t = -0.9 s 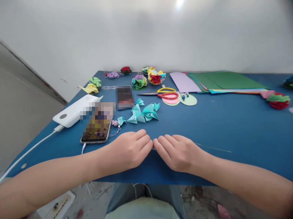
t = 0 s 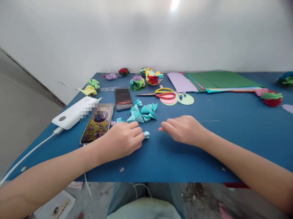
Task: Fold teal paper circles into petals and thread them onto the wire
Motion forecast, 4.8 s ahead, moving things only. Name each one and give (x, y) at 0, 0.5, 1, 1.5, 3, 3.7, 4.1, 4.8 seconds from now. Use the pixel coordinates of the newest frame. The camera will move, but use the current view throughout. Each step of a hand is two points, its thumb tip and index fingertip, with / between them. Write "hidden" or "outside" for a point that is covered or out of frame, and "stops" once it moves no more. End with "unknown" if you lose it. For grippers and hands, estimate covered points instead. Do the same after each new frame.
folded teal paper petal: (146, 134) (136, 126) (133, 128) stops
folded teal paper petal: (140, 117) (140, 117) (140, 117) (140, 119) (140, 131) (149, 145) (147, 145) (152, 139)
thin wire: (201, 121) (184, 119) (170, 118) (159, 117) (156, 131) (195, 129) (194, 131) (192, 125)
left hand: (143, 139)/(136, 141) (134, 123)/(124, 126) (136, 120)/(139, 114) (135, 121)/(140, 117) (140, 125)/(145, 125) (149, 139)/(152, 140) (150, 138)/(152, 139) (148, 147)/(150, 143)
right hand: (161, 129)/(169, 129) (167, 115)/(173, 118) (164, 118)/(168, 121) (163, 120)/(168, 121) (161, 133)/(172, 133) (154, 147)/(162, 144) (159, 148)/(158, 144) (156, 143)/(163, 143)

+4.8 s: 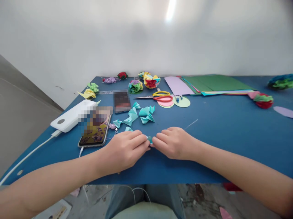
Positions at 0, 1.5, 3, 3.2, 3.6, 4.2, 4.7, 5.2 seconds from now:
folded teal paper petal: (150, 141) (148, 133) (148, 138) (147, 138) (148, 133) (147, 134) stops
thin wire: (187, 127) (151, 136) (197, 135) (198, 135) (196, 135) (194, 134) (197, 137) (196, 133)
left hand: (145, 149)/(148, 145) (144, 142)/(147, 141) (141, 140)/(146, 140) (141, 140)/(146, 139) (141, 140)/(148, 136) (145, 143)/(147, 140) (146, 144)/(148, 142) (146, 145)/(148, 143)
right hand: (153, 144)/(160, 145) (157, 139)/(153, 137) (159, 141)/(153, 139) (159, 140)/(154, 139) (159, 140)/(154, 137) (161, 143)/(152, 138) (160, 144)/(152, 139) (161, 145)/(154, 140)

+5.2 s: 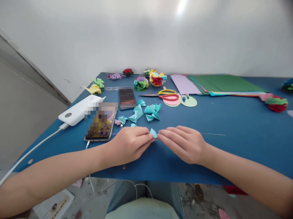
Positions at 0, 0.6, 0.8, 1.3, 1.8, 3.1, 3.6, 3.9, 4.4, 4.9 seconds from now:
thin wire: (205, 133) (205, 135) (205, 135) (202, 135) (194, 132) (186, 128) (187, 127) (187, 127) (186, 123) (189, 129)
right hand: (167, 144)/(160, 138) (168, 148)/(160, 140) (168, 147)/(160, 141) (165, 146)/(158, 139) (162, 145)/(157, 138) (161, 144)/(158, 138) (159, 144)/(158, 142) stops

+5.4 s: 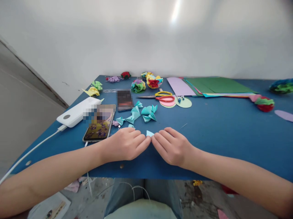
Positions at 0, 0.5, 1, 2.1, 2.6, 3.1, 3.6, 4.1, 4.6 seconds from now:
folded teal paper petal: (150, 134) (151, 132) (152, 134) (149, 132) (151, 135) (147, 143) (148, 144) (149, 144) (150, 140)
thin wire: (183, 127) (184, 128) (184, 129) (201, 144) (200, 136) (194, 130) (194, 131) (193, 130) (192, 132)
left hand: (147, 144)/(148, 140) (146, 136)/(148, 133) (148, 138)/(147, 141) (148, 144)/(149, 138) (146, 139)/(148, 136) (147, 136)/(150, 137) (148, 136)/(151, 138) (149, 137)/(151, 139) (147, 140)/(151, 138)
right hand: (154, 143)/(154, 141) (155, 141)/(154, 138) (154, 146)/(152, 142) (154, 146)/(156, 141) (161, 141)/(154, 136) (163, 144)/(155, 136) (163, 145)/(155, 136) (162, 144)/(156, 137) (161, 148)/(154, 138)

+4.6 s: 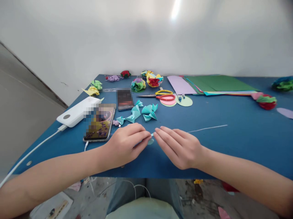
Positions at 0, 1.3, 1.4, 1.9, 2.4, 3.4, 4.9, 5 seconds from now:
folded teal paper petal: (151, 139) (151, 133) (150, 131) (151, 134) (147, 131) (149, 131) stops
thin wire: (194, 131) (195, 133) (194, 132) (194, 134) (189, 127) (185, 131) hidden hidden
left hand: (148, 140)/(152, 137) (147, 141)/(153, 136) (147, 142)/(153, 136) (148, 146)/(151, 140) (149, 150)/(153, 141) (149, 152)/(149, 143) (146, 135)/(146, 128) (147, 137)/(147, 135)

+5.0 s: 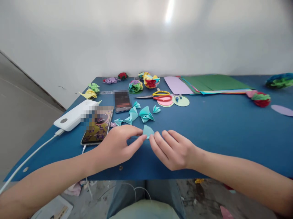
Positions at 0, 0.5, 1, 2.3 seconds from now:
folded teal paper petal: (148, 131) (144, 125) (149, 132) (149, 139)
thin wire: hidden (199, 123) (197, 133) (189, 122)
left hand: (145, 139)/(145, 137) (140, 128)/(139, 130) (142, 140)/(147, 137) (145, 138)/(148, 139)
right hand: (155, 149)/(151, 139) (163, 129)/(156, 124) (156, 137)/(151, 132) (161, 140)/(154, 135)

